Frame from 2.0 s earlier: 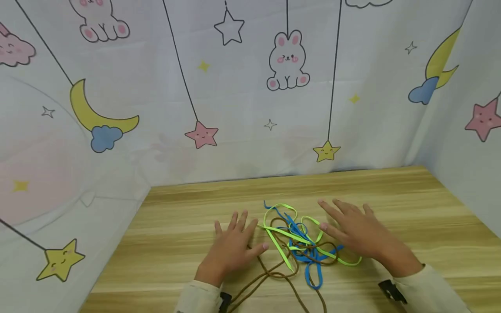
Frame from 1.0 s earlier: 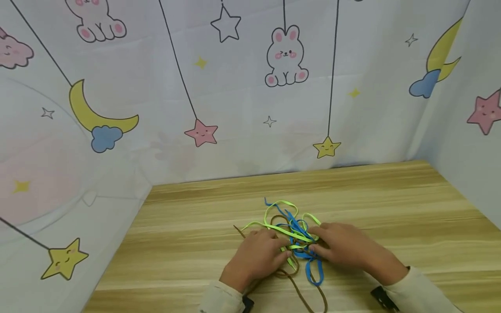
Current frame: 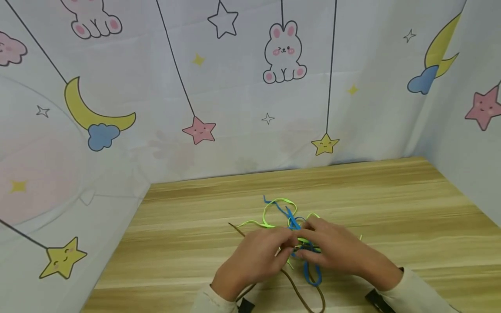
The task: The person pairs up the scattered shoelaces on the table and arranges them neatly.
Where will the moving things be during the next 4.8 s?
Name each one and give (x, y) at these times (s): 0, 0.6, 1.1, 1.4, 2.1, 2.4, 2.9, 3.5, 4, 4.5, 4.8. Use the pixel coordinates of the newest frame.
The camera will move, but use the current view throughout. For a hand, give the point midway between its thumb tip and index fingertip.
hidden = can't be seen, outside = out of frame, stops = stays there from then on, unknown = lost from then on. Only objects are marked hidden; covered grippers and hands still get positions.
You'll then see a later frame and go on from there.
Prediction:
brown shoelace: (297, 242) (293, 237) (293, 233) (294, 235) (311, 216) (315, 209) (314, 205) (318, 201) (322, 195) (322, 191) (320, 187)
tangle of green and blue shoelaces: (295, 231) (293, 235) (294, 235) (294, 242) (301, 241) stops
left hand: (289, 245) (289, 236) (284, 229) (274, 225) (266, 220) (254, 214) (244, 210) (240, 205) (235, 204) (228, 198) (219, 195)
right hand: (290, 245) (286, 243) (291, 246) (295, 242) (311, 222) (316, 215) (320, 212) (328, 206) (334, 200) (343, 194) (352, 189)

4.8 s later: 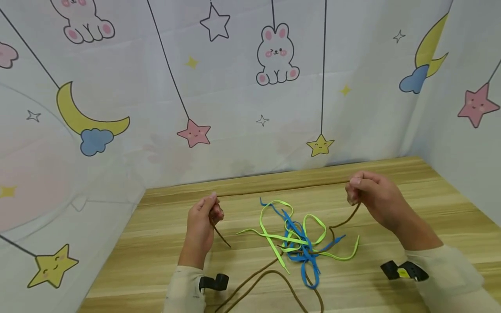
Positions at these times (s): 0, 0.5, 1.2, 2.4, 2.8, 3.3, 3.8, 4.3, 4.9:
brown shoelace: (315, 186) (313, 182) (309, 181) (298, 180) (295, 180) (290, 180) (289, 184) (288, 183) (293, 189)
left hand: (215, 198) (207, 198) (200, 198) (192, 197) (193, 194) (188, 192) stops
right hand: (347, 188) (355, 181) (366, 175) (379, 169) (377, 169) (379, 166) (381, 168) (381, 166) (384, 174)

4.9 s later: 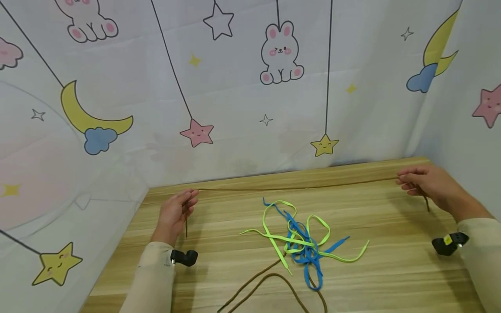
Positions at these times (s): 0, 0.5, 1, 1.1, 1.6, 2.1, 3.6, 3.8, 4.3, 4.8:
brown shoelace: (296, 189) (297, 190) (298, 199) (298, 198) (299, 193) (301, 195) stops
left hand: (189, 190) (189, 191) (188, 191) (188, 190) (190, 190) (192, 193) (169, 194) (166, 194) (182, 197) (205, 202)
right hand: (390, 175) (392, 178) (388, 180) (389, 179) (393, 178) (401, 179) (419, 179) (418, 178) (404, 177) (371, 182)

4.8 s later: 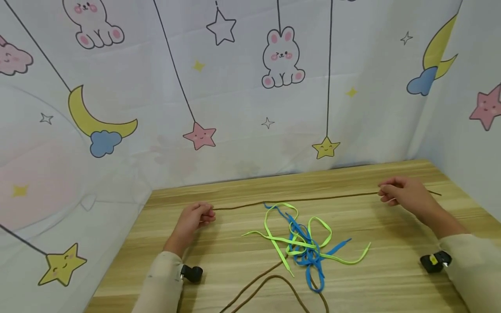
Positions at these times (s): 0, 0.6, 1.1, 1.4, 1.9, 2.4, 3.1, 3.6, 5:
brown shoelace: (303, 307) (303, 307) (303, 307) (303, 307) (302, 302) (298, 304) (303, 282) (292, 263) (283, 248)
tangle of green and blue shoelaces: (304, 244) (304, 244) (304, 244) (304, 244) (304, 244) (304, 244) (303, 252) (298, 262) (294, 270)
left hand: (208, 204) (238, 220) (260, 247) (271, 263) (277, 282) (275, 283) (287, 266) (276, 251) (265, 223)
right hand: (373, 184) (344, 199) (330, 212) (325, 217) (316, 229) (305, 239) (300, 253) (298, 266) (294, 269)

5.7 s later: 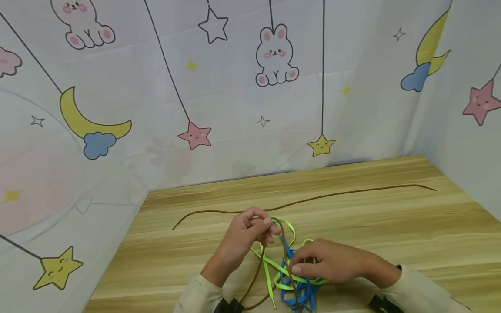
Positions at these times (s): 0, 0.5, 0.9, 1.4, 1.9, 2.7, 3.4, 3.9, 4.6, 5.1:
brown shoelace: (284, 246) (289, 244) (289, 245) (286, 244) (294, 236) (304, 210) (301, 198) (298, 195) (294, 195) (292, 198)
tangle of green and blue shoelaces: (288, 271) (289, 270) (299, 274) stops
left hand: (267, 219) (272, 215) (270, 211) (261, 207) (253, 208) (243, 211) (236, 206) (228, 204) (220, 201) (214, 201)
right hand: (288, 267) (292, 270) (293, 277) (301, 282) (315, 269) (340, 220) (352, 200) (355, 196) (349, 193) (351, 198)

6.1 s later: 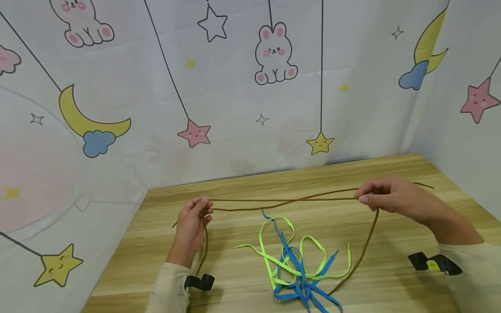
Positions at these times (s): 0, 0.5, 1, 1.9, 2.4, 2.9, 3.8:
left hand: (205, 197) (201, 197) (200, 197) (202, 198) (200, 200) (198, 201) (191, 203)
right hand: (354, 198) (359, 194) (361, 189) (367, 183) (372, 181) (378, 178) (387, 175)

